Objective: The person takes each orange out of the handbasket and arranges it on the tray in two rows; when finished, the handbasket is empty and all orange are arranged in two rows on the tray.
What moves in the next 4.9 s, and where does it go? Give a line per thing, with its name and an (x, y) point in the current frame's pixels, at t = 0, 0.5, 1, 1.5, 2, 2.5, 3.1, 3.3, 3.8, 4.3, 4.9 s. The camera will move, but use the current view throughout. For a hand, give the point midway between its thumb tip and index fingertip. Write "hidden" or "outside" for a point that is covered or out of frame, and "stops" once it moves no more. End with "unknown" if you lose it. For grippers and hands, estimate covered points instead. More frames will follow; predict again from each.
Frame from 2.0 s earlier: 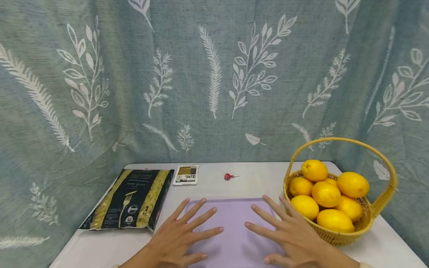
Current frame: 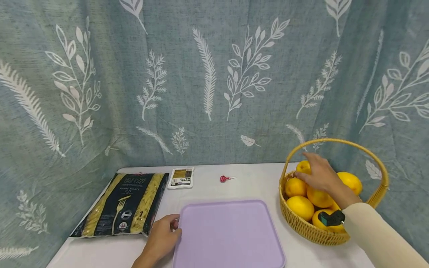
yellow-orange citrus fruit: (306, 168) (306, 167) (307, 165) (306, 170) (309, 176) (303, 177) (278, 175) (273, 176) (237, 193) (222, 215) (191, 214)
right hand: (287, 161) (292, 164) (292, 163) (292, 165) (297, 169) (291, 173) (265, 174) (260, 175) (226, 193) (212, 212) (204, 218)

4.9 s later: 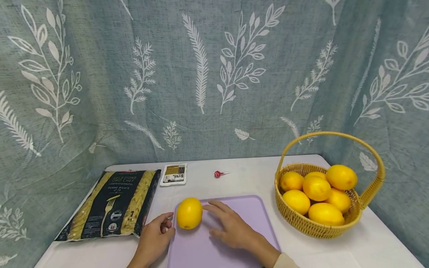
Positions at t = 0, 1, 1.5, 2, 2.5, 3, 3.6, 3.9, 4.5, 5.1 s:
yellow-orange citrus fruit: (341, 177) (341, 177) (341, 177) (341, 177) (340, 175) (340, 176) (343, 167) (335, 162) (310, 160) (249, 179)
right hand: (199, 216) (209, 207) (260, 172) (312, 161) (329, 166) (329, 169) (331, 162) (324, 158) (300, 155) (238, 174)

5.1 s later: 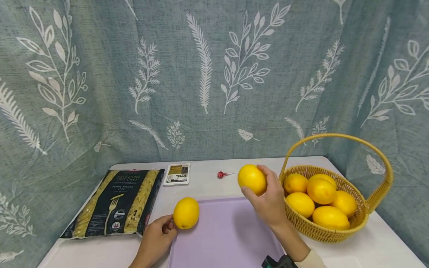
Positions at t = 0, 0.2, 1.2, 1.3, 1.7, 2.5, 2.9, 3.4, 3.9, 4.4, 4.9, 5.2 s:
yellow-orange citrus fruit: (252, 180) (239, 189) (217, 208) (216, 208) (214, 209) stops
right hand: (242, 175) (226, 185) (208, 200) (207, 202) (205, 206) (204, 210) (205, 209) (207, 208) (206, 209) (208, 207) (211, 204) (217, 197)

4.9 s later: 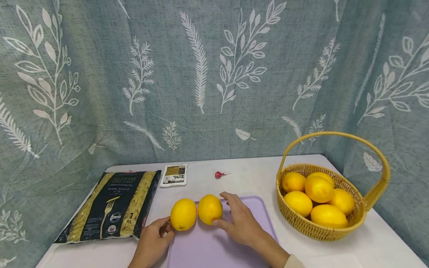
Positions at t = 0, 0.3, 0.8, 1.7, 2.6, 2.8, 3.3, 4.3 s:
yellow-orange citrus fruit: (319, 189) (319, 189) (319, 189) (319, 189) (316, 186) (316, 186) (318, 183) (298, 172)
right hand: (208, 205) (214, 198) (236, 186) (303, 167) (300, 180) (301, 181) (301, 176) (281, 166)

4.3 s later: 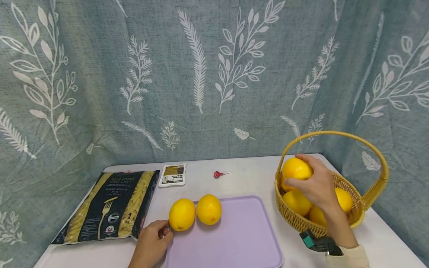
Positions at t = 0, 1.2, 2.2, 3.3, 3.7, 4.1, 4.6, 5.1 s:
yellow-orange citrus fruit: (297, 171) (254, 183) (234, 203) stops
right hand: (280, 166) (239, 178) (219, 201) (220, 198) (226, 190) (237, 179) (258, 173) (272, 180)

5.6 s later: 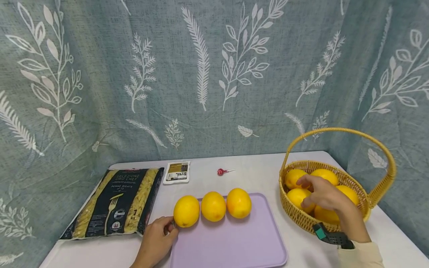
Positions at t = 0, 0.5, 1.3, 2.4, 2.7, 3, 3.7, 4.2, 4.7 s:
yellow-orange citrus fruit: (300, 199) (298, 199) (297, 200) (298, 192) (299, 186) (300, 181) (293, 173) (280, 176) (266, 180)
right hand: (289, 193) (287, 197) (287, 197) (287, 192) (286, 186) (285, 178) (279, 168) (266, 172) (253, 172)

